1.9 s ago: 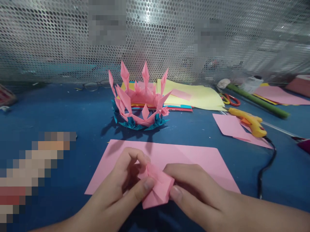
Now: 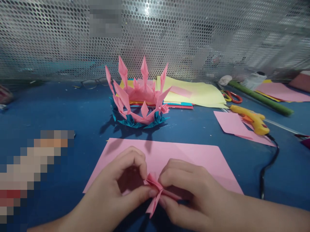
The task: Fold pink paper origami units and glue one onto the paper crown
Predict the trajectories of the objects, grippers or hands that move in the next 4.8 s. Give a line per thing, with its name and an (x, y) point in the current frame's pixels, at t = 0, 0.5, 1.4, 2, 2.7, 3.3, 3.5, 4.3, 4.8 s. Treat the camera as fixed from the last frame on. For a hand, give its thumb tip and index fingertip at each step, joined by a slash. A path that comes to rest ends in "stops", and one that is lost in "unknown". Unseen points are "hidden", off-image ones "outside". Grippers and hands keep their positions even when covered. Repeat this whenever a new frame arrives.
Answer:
small folded pink origami paper: (156, 192) (158, 184) (157, 179) (154, 185) (152, 186) (152, 200) (153, 190) (156, 182) (153, 182)
left hand: (158, 185)/(147, 185) (156, 180)/(158, 188) (159, 179)/(157, 194) (158, 195)/(150, 174) (160, 192)/(160, 211) (155, 202)/(148, 224) (158, 196)/(152, 218) (157, 184)/(162, 208) (156, 186)/(165, 200)
right hand: (162, 197)/(173, 209) (156, 187)/(162, 191) (158, 177)/(162, 176) (158, 186)/(160, 174) (156, 190)/(164, 198) (156, 206)/(159, 202) (160, 197)/(158, 187) (161, 182)/(159, 179) (162, 182)/(149, 178)

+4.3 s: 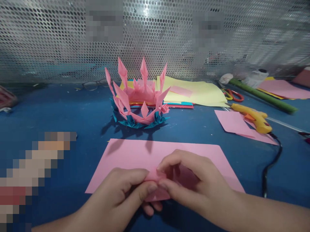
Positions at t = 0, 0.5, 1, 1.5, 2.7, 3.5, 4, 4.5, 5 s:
small folded pink origami paper: (156, 182) (153, 182) (154, 184) (156, 188) (155, 202) (157, 199) (160, 197) (152, 173) (155, 166)
left hand: (158, 184)/(163, 207) (157, 185)/(166, 199) (158, 186)/(168, 203) (160, 190)/(160, 208) (163, 190)/(162, 215) (160, 185)/(159, 190) (157, 181)/(152, 175) (149, 164)/(143, 159) (152, 176)/(154, 176)
right hand: (161, 182)/(159, 179) (162, 181)/(149, 178) (162, 184)/(153, 187) (161, 185)/(154, 190) (166, 192)/(157, 200) (158, 184)/(172, 196) (163, 178)/(169, 189) (161, 189)/(153, 185) (159, 175)/(161, 179)

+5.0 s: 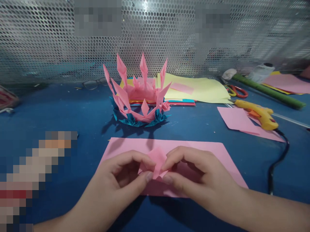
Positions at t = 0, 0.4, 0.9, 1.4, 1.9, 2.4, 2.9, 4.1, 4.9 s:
small folded pink origami paper: (156, 165) (157, 171) (158, 174) (157, 179) (156, 182) (151, 189) (151, 188) (154, 187) (153, 193)
left hand: (153, 175)/(156, 175) (152, 181)/(160, 182) (160, 184)/(163, 184) (161, 190)/(159, 195) (162, 183)/(156, 163) (162, 175)/(156, 174) (161, 174)/(154, 175) (163, 172)/(158, 172) (163, 176)/(159, 179)
right hand: (160, 174)/(162, 178) (160, 180)/(166, 181) (160, 182)/(165, 185) (163, 187)/(167, 183) (163, 183)/(160, 181) (166, 196)/(157, 202) (161, 198)/(155, 203) (157, 202)/(158, 194) (158, 193)/(159, 200)

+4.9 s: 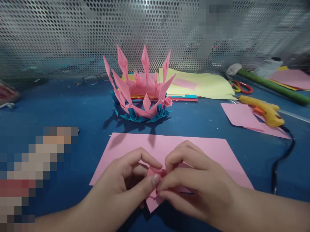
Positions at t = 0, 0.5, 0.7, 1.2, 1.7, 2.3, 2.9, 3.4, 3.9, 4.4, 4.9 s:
small folded pink origami paper: (155, 187) (157, 175) (157, 175) (156, 176) (160, 178) (161, 172) (157, 175) (159, 184) (158, 184) (155, 183) (155, 182)
left hand: (166, 171)/(162, 173) (168, 181)/(166, 172) (163, 177)/(162, 165) (152, 164)/(147, 159) (175, 197)/(174, 180) (159, 170)/(158, 189) (156, 162)/(160, 187) (162, 167)/(158, 194) (160, 166)/(156, 194) (162, 181)/(158, 199) (167, 181)/(161, 193)
right hand: (160, 187)/(161, 194) (164, 179)/(164, 184) (163, 178)/(163, 179) (178, 175)/(153, 181) (171, 174)/(161, 179) (172, 170)/(154, 170) (168, 168)/(151, 165) (168, 174)/(155, 174) (164, 180)/(160, 180) (163, 173)/(163, 164) (163, 173)/(163, 181)

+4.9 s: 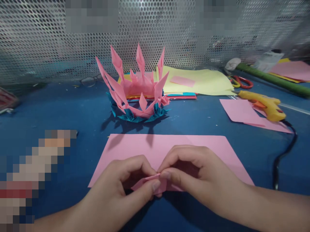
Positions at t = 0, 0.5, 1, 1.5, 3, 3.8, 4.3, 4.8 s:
small folded pink origami paper: (152, 182) (153, 183) (152, 177) (156, 174) (157, 167) (155, 168) (153, 174) (155, 181)
left hand: (164, 181)/(159, 193) (158, 182)/(154, 188) (152, 167)/(143, 159) (151, 172)/(162, 178) (155, 175)/(166, 164) (153, 160)/(158, 149) (157, 167)/(151, 160) (159, 175)/(152, 171)
right hand: (160, 173)/(159, 182) (158, 226)/(153, 165) (173, 183)/(152, 193) (164, 183)/(161, 191) (166, 177)/(164, 179) (166, 167)/(153, 170) (169, 166)/(152, 178) (160, 191)/(158, 194)

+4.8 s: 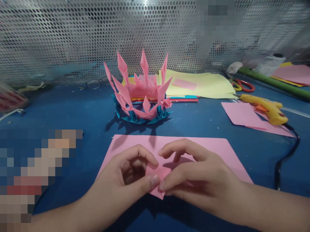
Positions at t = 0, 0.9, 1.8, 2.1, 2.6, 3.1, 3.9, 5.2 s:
small folded pink origami paper: (158, 180) (159, 175) (162, 173) (161, 170) (162, 168) (161, 171) (163, 176) (166, 187)
left hand: (162, 174)/(155, 171) (162, 177)/(162, 175) (165, 174)/(164, 167) (159, 173)/(154, 174) (167, 181)/(167, 176) (168, 174)/(169, 178) (165, 174)/(169, 186) (164, 185)/(170, 196)
right hand: (163, 190)/(161, 193) (168, 184)/(164, 180) (168, 181)/(155, 171) (169, 176)/(154, 167) (169, 173)/(156, 168) (166, 174)/(158, 172) (161, 180)/(159, 178) (168, 182)/(155, 188)

